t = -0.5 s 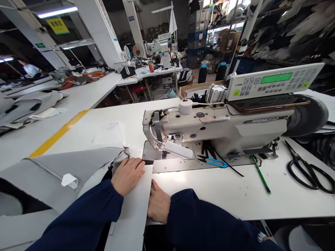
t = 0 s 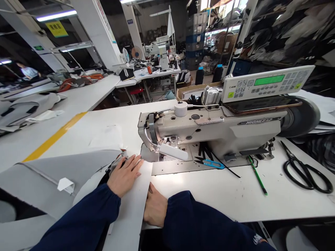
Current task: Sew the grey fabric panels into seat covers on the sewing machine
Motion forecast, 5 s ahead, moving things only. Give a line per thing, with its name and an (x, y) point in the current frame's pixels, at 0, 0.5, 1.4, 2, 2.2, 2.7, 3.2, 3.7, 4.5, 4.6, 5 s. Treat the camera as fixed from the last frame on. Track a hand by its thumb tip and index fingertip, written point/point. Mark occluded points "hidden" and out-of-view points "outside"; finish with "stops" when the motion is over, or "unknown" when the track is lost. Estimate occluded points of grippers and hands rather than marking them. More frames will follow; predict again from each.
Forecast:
long grey fabric panel with black edge: (131, 208) (129, 213) (140, 210) (140, 211) (141, 213) (147, 212) (149, 214) (145, 232) (153, 203) (154, 203) (151, 206)
grey and black seat cover with orange stripe: (60, 199) (63, 200) (81, 195) (84, 197) (81, 198) (87, 193) (84, 193) (76, 202) (98, 191) (100, 192) (90, 194)
left hand: (139, 170)/(145, 162) (139, 169)/(134, 175) (150, 159)/(151, 160) (152, 159)/(149, 162) (154, 159)/(149, 162) (155, 154)/(155, 159) (155, 155)/(158, 156) (158, 179)/(159, 171) (169, 195)/(171, 182) (166, 196)/(171, 185) (168, 196)/(172, 189)
right hand: (134, 202)/(131, 202) (133, 205)/(132, 201) (156, 202)/(148, 187) (157, 203)/(146, 187) (159, 205)/(145, 187) (166, 196)/(152, 179) (170, 195)/(154, 179) (159, 201)/(156, 198) (207, 162)/(206, 158) (212, 156)/(210, 149) (208, 159)/(205, 157)

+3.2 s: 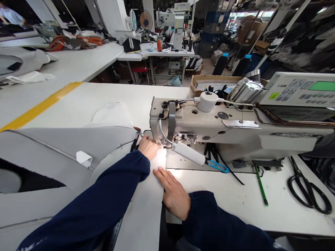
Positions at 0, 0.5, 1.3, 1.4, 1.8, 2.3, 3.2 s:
long grey fabric panel with black edge: (146, 208) (139, 227) (151, 197) (152, 197) (150, 203) (145, 244) (149, 224)
grey and black seat cover with orange stripe: (73, 183) (63, 191) (91, 181) (93, 181) (81, 185) (62, 214) (68, 197)
short black strap: hidden hidden hidden hidden (210, 151) (166, 200) (151, 160)
left hand: (157, 146)/(159, 148) (159, 173)/(160, 165) (169, 191)/(171, 178) (164, 192)/(171, 181) (169, 195)/(172, 186) (170, 182)/(168, 181) (150, 166)/(149, 174)
right hand: (168, 191)/(154, 172) (157, 196)/(154, 192) (212, 163)/(212, 158) (219, 158)/(217, 150) (214, 160)/(210, 157) (171, 248)/outside (177, 194)/(168, 183)

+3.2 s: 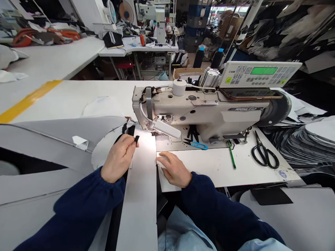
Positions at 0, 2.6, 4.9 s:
long grey fabric panel with black edge: (140, 192) (136, 196) (140, 147)
grey and black seat cover with orange stripe: (65, 174) (80, 164) (77, 135)
left hand: (136, 144)/(136, 151) (148, 157)/(151, 146) (150, 164)/(152, 150)
right hand: (163, 169)/(155, 161) (159, 181)/(156, 164) (141, 163)/(142, 167)

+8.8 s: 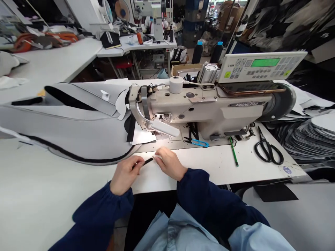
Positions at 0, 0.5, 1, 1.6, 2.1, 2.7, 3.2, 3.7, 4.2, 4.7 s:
long grey fabric panel with black edge: (141, 134) (139, 126) (139, 126) (136, 114) (137, 108) (144, 106) (113, 147) hidden hidden hidden
grey and black seat cover with orange stripe: (76, 124) (74, 120) (80, 119) (81, 118) (73, 114) (63, 122) outside outside (11, 200) (68, 165)
short black strap: (148, 161) (151, 138) (153, 134) (154, 134) hidden hidden hidden hidden hidden hidden
left hand: (143, 160)/(143, 163) (146, 136)/(146, 141) (146, 132)/(150, 128) (146, 137)/(149, 133) (144, 136)/(149, 133) (134, 116)/(133, 117) (92, 178)/(96, 176) (80, 191)/(94, 180) (101, 171)/(118, 158) (138, 148)/(135, 144)
right hand: (156, 155)/(156, 157) (152, 146)/(152, 148) (152, 149)/(152, 149) (152, 147)/(150, 143) (153, 147)/(150, 145) (152, 147)/(148, 147) (155, 164)/(145, 162) (116, 182)/(113, 176) (127, 185)/(118, 179) (154, 159)/(146, 152)

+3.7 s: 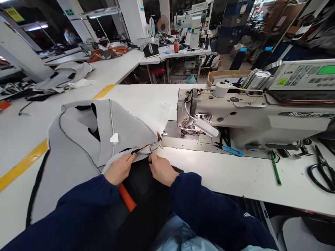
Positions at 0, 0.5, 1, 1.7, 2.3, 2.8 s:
grey and black seat cover with orange stripe: (102, 157) (110, 154) (131, 145) (139, 141) (140, 141) (137, 142)
left hand: (130, 165)/(137, 160) (147, 152)/(158, 146) (170, 142)/(167, 139) (171, 138)/(177, 132) (175, 132)/(174, 132) (175, 135)/(174, 134)
right hand: (152, 166)/(150, 161) (159, 171)/(153, 164) (184, 155)/(176, 147) (168, 149)/(167, 148) (162, 154)/(160, 145) (174, 141)/(176, 138)

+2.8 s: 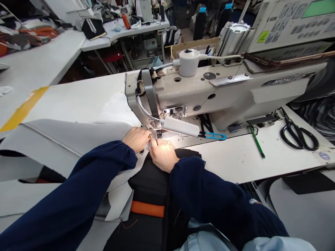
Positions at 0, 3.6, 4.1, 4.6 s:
grey and black seat cover with orange stripe: (89, 174) (101, 151) (105, 154) (101, 155)
left hand: (149, 138)/(148, 136) (155, 138)/(156, 141) (159, 140)/(160, 143) (156, 139)/(159, 142)

